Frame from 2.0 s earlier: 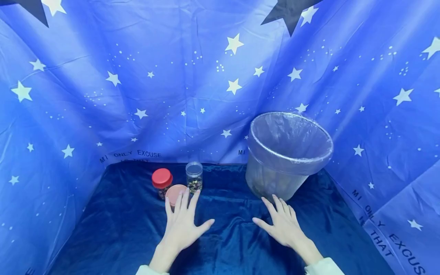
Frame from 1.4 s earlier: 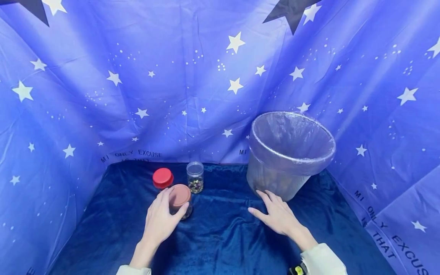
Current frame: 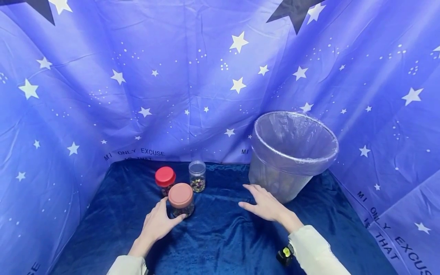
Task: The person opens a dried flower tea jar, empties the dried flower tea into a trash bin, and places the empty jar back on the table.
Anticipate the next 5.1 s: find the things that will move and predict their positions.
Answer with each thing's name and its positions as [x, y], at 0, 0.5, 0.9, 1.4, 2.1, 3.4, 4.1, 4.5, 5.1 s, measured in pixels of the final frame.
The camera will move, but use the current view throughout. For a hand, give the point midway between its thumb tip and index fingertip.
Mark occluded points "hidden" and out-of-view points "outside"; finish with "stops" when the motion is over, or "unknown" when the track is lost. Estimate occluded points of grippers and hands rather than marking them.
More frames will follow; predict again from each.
clear plastic jar of dried flower tea: [183, 204] [182, 204] [182, 204] [184, 205] [194, 206] [216, 215] [221, 216] stops
salmon pink jar lid: [181, 194] [181, 194] [181, 195] [184, 196] [199, 200] [225, 204] [233, 210] stops
left hand: [181, 206] [184, 204] [185, 203] [189, 204] [199, 207] [224, 214] [226, 215] [228, 216] [231, 215]
right hand: [248, 195] [240, 197] [235, 198] [223, 201] [220, 201] [225, 198] [232, 200] stops

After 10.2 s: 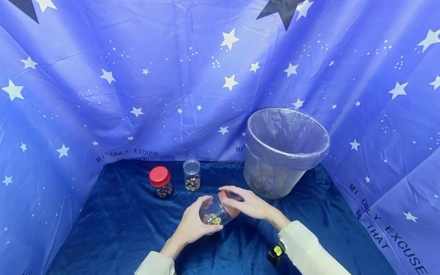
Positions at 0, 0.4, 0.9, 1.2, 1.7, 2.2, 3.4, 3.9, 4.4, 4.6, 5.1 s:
salmon pink jar lid: [230, 203] [231, 205] [232, 206] [231, 207] [232, 206] [230, 205] [240, 195] [248, 191] [255, 191] [258, 193] [264, 197]
right hand: [227, 194] [229, 191] [231, 195] [231, 197] [231, 198] [232, 199] [243, 189] [250, 185] [257, 186] [261, 188] [267, 191]

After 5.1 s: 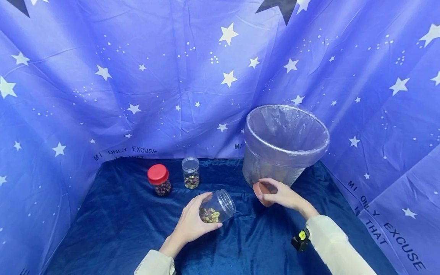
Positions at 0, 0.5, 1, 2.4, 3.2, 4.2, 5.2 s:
clear plastic jar of dried flower tea: [217, 208] [217, 208] [217, 208] [216, 207] [216, 205] [214, 203] [212, 201]
salmon pink jar lid: [263, 194] [264, 198] [264, 203] [259, 206] stops
left hand: [222, 210] [222, 210] [222, 210] [221, 208] [220, 206] [219, 205] [216, 202]
right hand: [266, 189] [265, 194] [265, 200] [260, 202] [257, 207] [259, 201] [250, 187]

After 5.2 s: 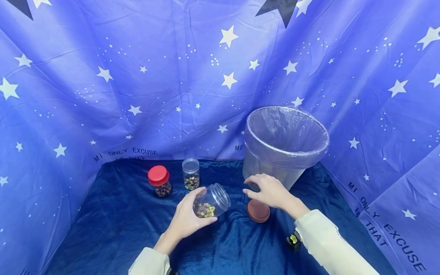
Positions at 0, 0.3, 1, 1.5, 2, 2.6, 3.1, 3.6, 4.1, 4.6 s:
clear plastic jar of dried flower tea: [212, 202] [212, 199] [212, 193] [213, 186] [215, 175] [216, 174] [217, 171] [216, 160] [225, 142] [232, 131]
left hand: [216, 203] [217, 201] [216, 195] [217, 188] [219, 177] [220, 176] [221, 172] [221, 160] [229, 143] [236, 131]
right hand: [250, 188] [250, 183] [261, 155] [284, 141] [310, 131] [335, 138] [332, 144] stops

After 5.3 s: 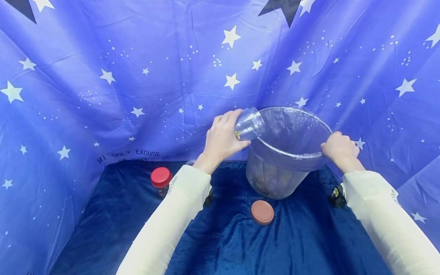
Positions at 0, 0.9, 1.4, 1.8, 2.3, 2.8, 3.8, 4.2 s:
clear plastic jar of dried flower tea: [247, 125] [254, 126] [255, 126] [256, 126] [262, 126] [267, 127] [259, 125] [253, 124]
left hand: [251, 126] [257, 128] [253, 126] [255, 124] [263, 120] [272, 121] [256, 122] [252, 123]

